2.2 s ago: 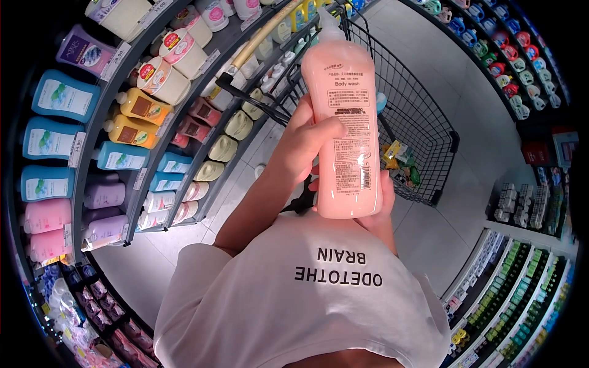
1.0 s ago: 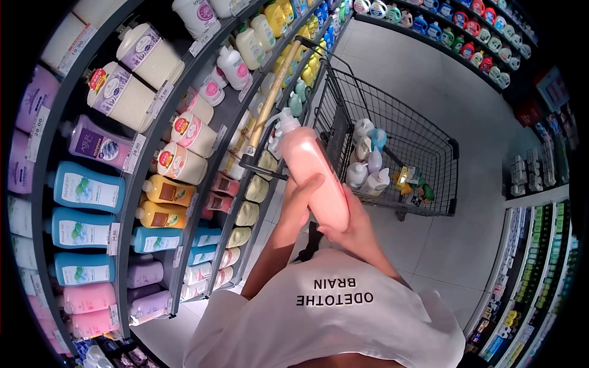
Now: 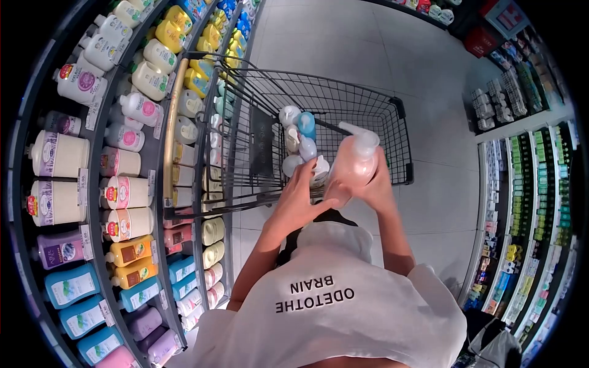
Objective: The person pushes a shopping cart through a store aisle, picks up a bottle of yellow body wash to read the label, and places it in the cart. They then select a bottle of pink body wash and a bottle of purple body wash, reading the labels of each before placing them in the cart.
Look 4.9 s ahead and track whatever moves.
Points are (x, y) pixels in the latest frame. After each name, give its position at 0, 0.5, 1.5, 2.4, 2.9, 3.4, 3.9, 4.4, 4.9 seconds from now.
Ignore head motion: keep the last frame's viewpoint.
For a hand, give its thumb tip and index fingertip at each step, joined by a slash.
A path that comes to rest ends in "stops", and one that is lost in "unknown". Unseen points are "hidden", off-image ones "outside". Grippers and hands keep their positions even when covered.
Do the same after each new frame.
pink body wash pump bottle: (354, 166) (343, 127) (330, 146) (329, 141) stops
black wire shopping cart: (304, 138) (304, 138) (304, 138) (289, 145) (291, 149) (292, 147) (292, 137) (285, 115) (285, 79)
left hand: (335, 203)/(315, 160) (316, 202)/(303, 185) (302, 202)/(286, 195) (285, 222)/(270, 212) (246, 218)/(246, 225) (244, 206)/(247, 215) (236, 188)/(239, 198) (231, 150)/(233, 158) (236, 107)/(238, 114)
right hand: (342, 187)/(362, 143) (338, 134)/(348, 112) (324, 156)/(329, 137) (346, 162)/(348, 158) (326, 192)/(329, 201) (341, 182)/(340, 192) (354, 172)/(350, 178) (348, 151)/(346, 155) (345, 120)/(347, 123)

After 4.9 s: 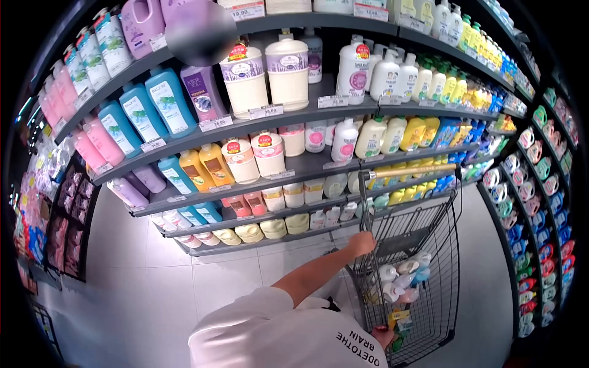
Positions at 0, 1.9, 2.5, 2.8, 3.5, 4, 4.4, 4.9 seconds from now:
black wire shopping cart: (410, 271) (411, 211) (411, 211) hidden hidden hidden hidden hidden
purple body wash pump bottle with handle: (144, 25) (144, 25) (144, 25) (145, 22) (157, 16) (148, 12) (124, 7) (144, 145)
left hand: (374, 242)/(369, 245) (236, 300)/(239, 301) (205, 236)/(209, 237) (196, 234)/(201, 234) (148, 179)/(153, 170) (143, 198)/(151, 191) (139, 192)/(151, 181) (123, 174)/(126, 170)
right hand: (389, 326)/(388, 328) (347, 249)/(341, 252) (140, 18)/(148, 5) (136, 1)/outside outside outside outside (85, 153)/(86, 134)

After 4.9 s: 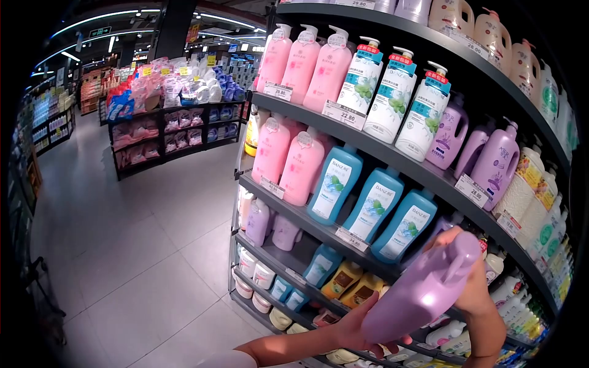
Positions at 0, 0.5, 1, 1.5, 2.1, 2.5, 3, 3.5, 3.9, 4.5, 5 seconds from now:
purple body wash pump bottle with handle: (421, 293) (389, 303) (382, 297) (395, 314) (360, 339) (357, 333) (340, 315) (351, 321) (354, 323) (350, 314) (351, 318)
left hand: (379, 296)/(412, 315) (352, 305)/(379, 309) (335, 308)/(336, 284) (366, 344)/(363, 308) (357, 324)/(362, 324) (346, 323)/(355, 315) (322, 302)/(334, 301) (336, 308)/(345, 309) (343, 310)/(349, 305) (339, 301)/(347, 294) (341, 304)/(341, 306)
right hand: (428, 278)/(437, 249) (398, 284)/(401, 258) (372, 338)/(385, 306) (410, 325)/(392, 307) (374, 341)/(372, 327) (367, 345)/(372, 331) (355, 351)/(357, 327) (362, 355)/(360, 335) (365, 355)/(361, 336) (365, 350)/(359, 329) (362, 358)/(361, 332)

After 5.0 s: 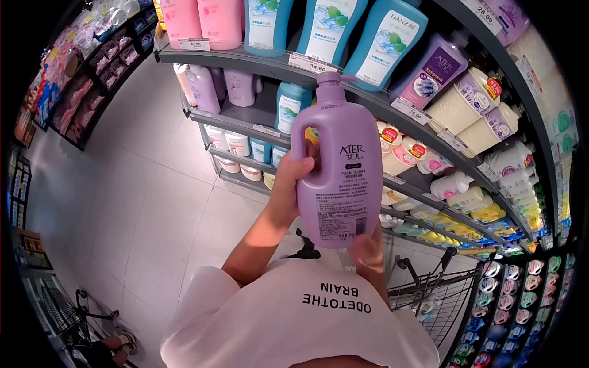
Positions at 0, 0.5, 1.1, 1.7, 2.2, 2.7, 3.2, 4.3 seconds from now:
left hand: (308, 160)/(312, 162) (299, 156)/(302, 164) (297, 154)/(310, 156) (301, 153)/(324, 148) (302, 151)/(328, 148) (305, 151)/(330, 147) (309, 148)/(312, 159) (301, 155)/(308, 159)
right hand: (360, 238)/(354, 193) (346, 255)/(355, 196) (343, 252)/(352, 198) (349, 249)/(353, 200) (352, 246)/(355, 200) (354, 245)/(355, 200) (356, 243)/(356, 198) (348, 247)/(355, 202)

